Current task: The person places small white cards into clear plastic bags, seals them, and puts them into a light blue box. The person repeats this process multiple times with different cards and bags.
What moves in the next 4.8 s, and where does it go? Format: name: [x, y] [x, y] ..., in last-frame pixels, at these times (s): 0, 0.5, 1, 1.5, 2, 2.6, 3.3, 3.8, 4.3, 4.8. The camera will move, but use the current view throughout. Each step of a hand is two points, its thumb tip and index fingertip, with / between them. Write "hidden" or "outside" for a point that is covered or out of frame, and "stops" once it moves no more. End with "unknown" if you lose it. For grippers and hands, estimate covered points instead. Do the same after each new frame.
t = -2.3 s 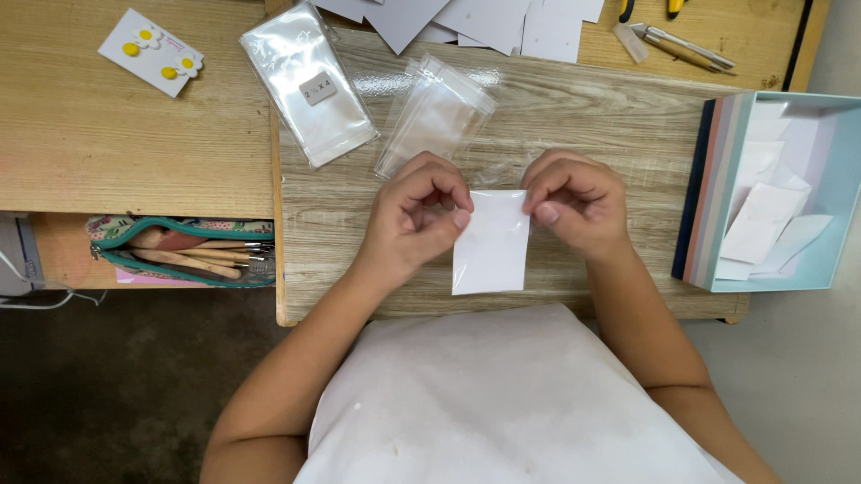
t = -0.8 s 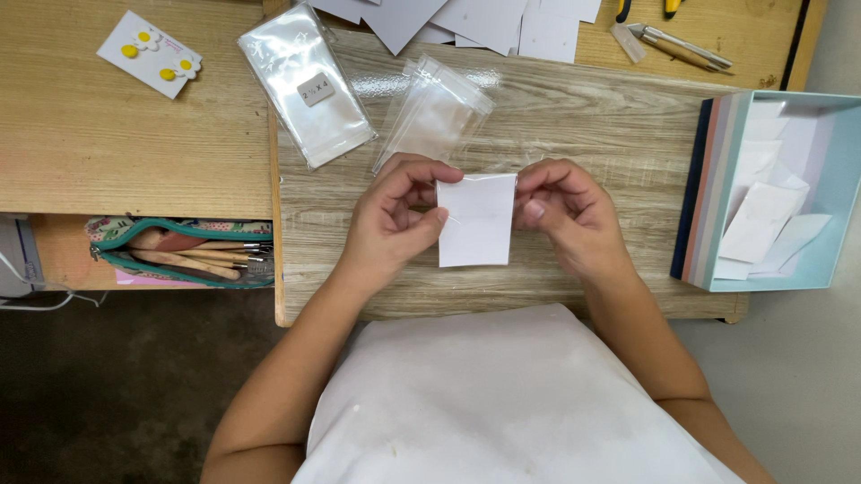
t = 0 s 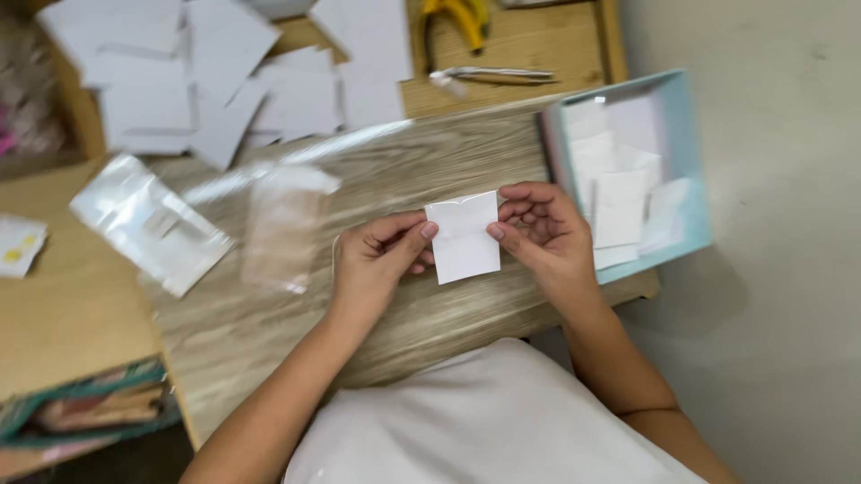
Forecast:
white card sealed in clear bag: [464, 238] [416, 204] [729, 239] stops
clear plastic bag: hidden hidden hidden hidden [391, 166] [394, 159] [401, 222] [404, 236] [419, 227] [418, 225]
left hand: [431, 227]/[432, 215] [370, 201]/[363, 174] [350, 219]/[335, 203] [369, 209]/[363, 198] [345, 201]/[348, 194] [352, 198]/[352, 193] [400, 199]/[409, 201] [423, 218]/[418, 221] [420, 230]/[412, 229] [427, 235]/[414, 225]
right hand: [497, 226]/[512, 188] [431, 178]/[432, 154] [388, 184]/[382, 166] [405, 191]/[396, 177] [400, 210]/[399, 201] [397, 211]/[403, 204] [424, 254]/[428, 242] [435, 214]/[436, 201] [441, 239]/[442, 213] [439, 237]/[439, 223]

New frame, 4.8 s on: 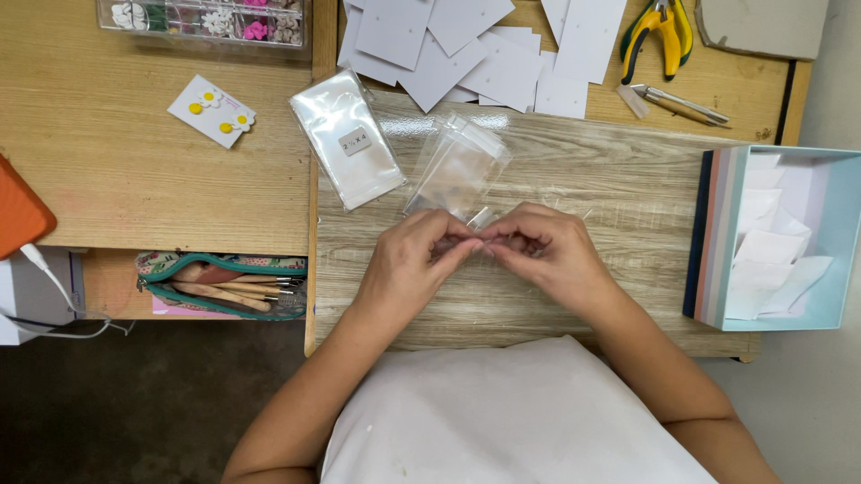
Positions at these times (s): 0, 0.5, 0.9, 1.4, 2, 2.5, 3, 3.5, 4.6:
clear plastic bag: [471, 235] [470, 245] [475, 256] [452, 243] [446, 221] [494, 137] [563, 17] [559, 18] [444, 220]
small white card: [591, 38] [591, 38] [591, 38] [591, 38] [591, 38] [591, 38] hidden hidden [535, 223]
left hand: [479, 246]/[466, 235] [478, 290]/[478, 257] [484, 301]/[484, 261] [468, 271]/[479, 248] [458, 247]/[474, 217] [519, 157]/[529, 126] [594, 26]/[603, 5] [595, 18]/outside [469, 244]/[478, 209]
right hand: [488, 249]/[488, 235] [486, 271]/[476, 258] [484, 287]/[461, 276] [508, 241]/[496, 232] [497, 227]/[493, 211] [546, 138]/[550, 106] [577, 44]/outside [561, 48]/outside [517, 245]/[548, 174]

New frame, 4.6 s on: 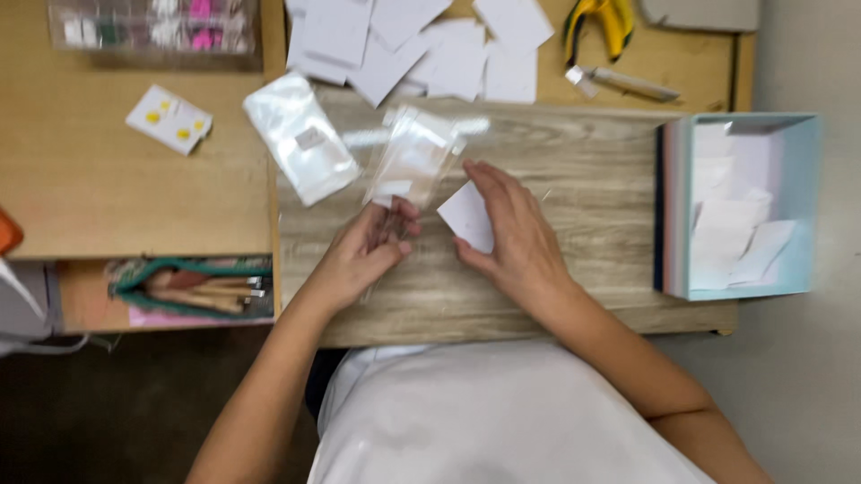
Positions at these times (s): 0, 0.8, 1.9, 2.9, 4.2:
clear plastic bag: [381, 229] [387, 264] [401, 286] [394, 283] [397, 297]
small white card: [470, 218] [449, 245] [443, 337] [462, 311] [463, 271]
left hand: [409, 248]/[415, 214] [413, 277]/[422, 247] [420, 303]/[444, 284] [400, 288]/[429, 277] [416, 309]/[429, 272]
right hand: [455, 241]/[466, 169] [433, 277]/[441, 208] [451, 381]/[430, 330] [461, 358]/[433, 277] [455, 304]/[448, 240]

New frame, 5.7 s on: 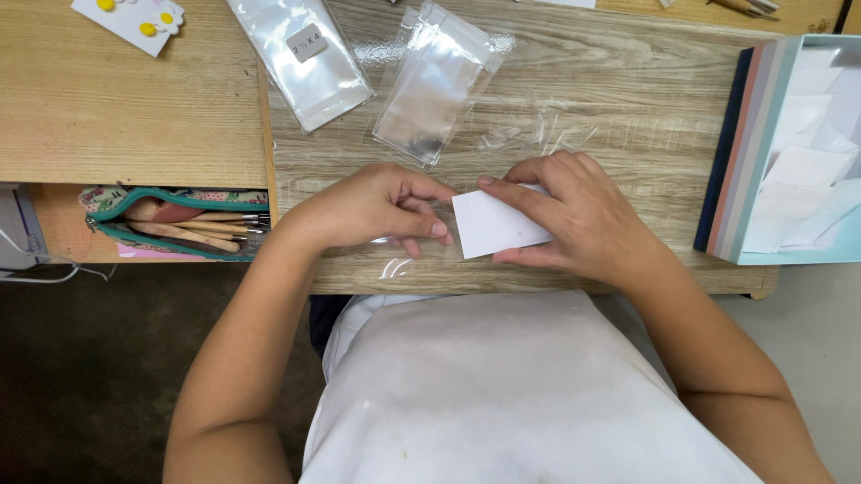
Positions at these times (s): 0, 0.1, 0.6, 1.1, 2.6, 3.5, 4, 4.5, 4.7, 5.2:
clear plastic bag: [417, 238] [417, 236] [424, 226] [432, 231] [467, 204] [471, 199] [472, 201] [472, 198] [467, 180] [459, 174]
small white card: [502, 222] [499, 221] [494, 217] [486, 223] [498, 200] [501, 194] [499, 195] [500, 192] [491, 171] [474, 157]
left hand: [444, 234]/[472, 209] [447, 234]/[473, 211] [460, 227]/[453, 230] [465, 228]/[447, 234] [479, 239]/[484, 164] [479, 220]/[504, 190] [476, 229]/[506, 186] [483, 214]/[499, 189] [469, 218]/[478, 160] [471, 187]/[452, 147]
right hand: [495, 261]/[486, 182] [492, 259]/[486, 176] [490, 252]/[485, 171] [482, 260]/[480, 174] [505, 201]/[498, 198] [506, 194]/[499, 180] [510, 199]/[502, 194] [511, 193]/[507, 187] [529, 172]/[545, 144] [500, 194]/[491, 177]

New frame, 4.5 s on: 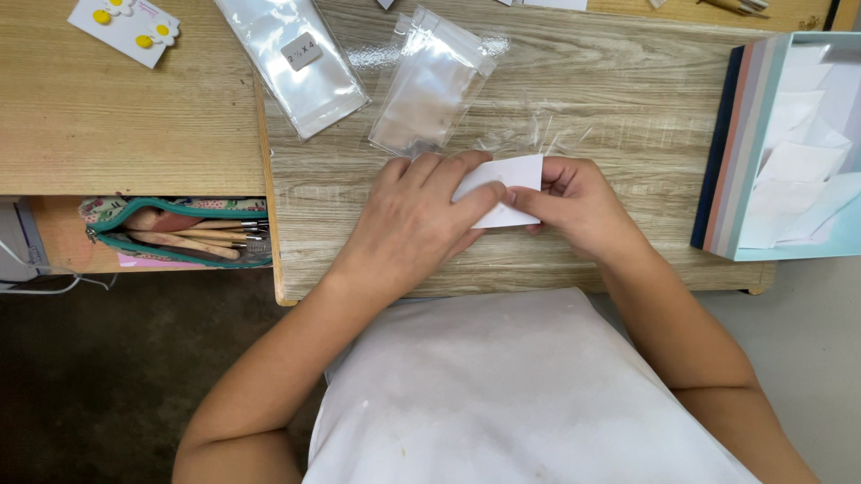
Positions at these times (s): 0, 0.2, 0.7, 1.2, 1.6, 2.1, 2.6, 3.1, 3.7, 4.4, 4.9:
clear plastic bag: [468, 199] [463, 181] [454, 176] [463, 179] [471, 202] [482, 207] [483, 207] [483, 207] [487, 203] [489, 198] [497, 194]
small white card: [496, 192] [486, 172] [469, 158] [477, 162] [499, 191] [507, 200] [508, 202] [497, 204] [495, 201] [490, 198] [499, 193]
left hand: [479, 214]/[495, 189] [466, 219]/[473, 161] [467, 188]/[447, 149] [473, 195]/[461, 149] [495, 224]/[490, 178] [502, 232]/[498, 184] [503, 231]/[513, 188] [474, 235]/[497, 193] [486, 203]/[498, 191] [491, 194]/[504, 185] [500, 215]/[521, 167]
right hand: [507, 194]/[503, 187] [524, 172]/[540, 144] [496, 195]/[487, 178] [494, 225]/[489, 185] [506, 187]/[508, 178] [500, 206]/[506, 191] [495, 213]/[505, 191] [507, 206]/[510, 201] [512, 203]/[526, 204] [513, 206]/[522, 205] [507, 205]/[510, 205]

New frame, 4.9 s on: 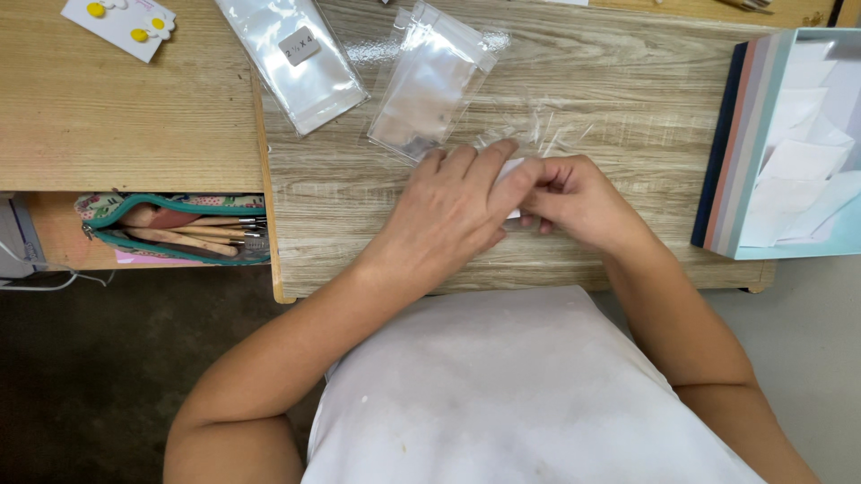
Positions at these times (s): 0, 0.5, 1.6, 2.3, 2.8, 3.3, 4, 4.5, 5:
clear plastic bag: [498, 191] [493, 193] [489, 192] [469, 170] [476, 193] [482, 230] [438, 221] [455, 233] [409, 197]
small white card: [499, 190] [493, 193] [489, 192] [462, 183] [472, 208] [481, 240] [435, 230] [451, 244] [406, 211]
thin clear adhesive backing strip: hidden hidden hidden hidden hidden hidden [497, 137] [505, 157] [542, 137]
left hand: [501, 212]/[522, 163] [479, 222]/[488, 154] [488, 221]/[498, 149] [458, 160]/[460, 138] [457, 159]/[476, 150] [470, 191]/[481, 176] [422, 180]/[438, 162] [445, 193]/[464, 172] [388, 159]/[402, 135]
right hand: [508, 202]/[510, 202] [505, 198]/[522, 204] [501, 191]/[506, 190] [535, 147]/[511, 153] [503, 171]/[509, 170] [477, 175]/[475, 163] [537, 134]/[538, 137] [519, 140]/[525, 139] [536, 157]/[569, 85]

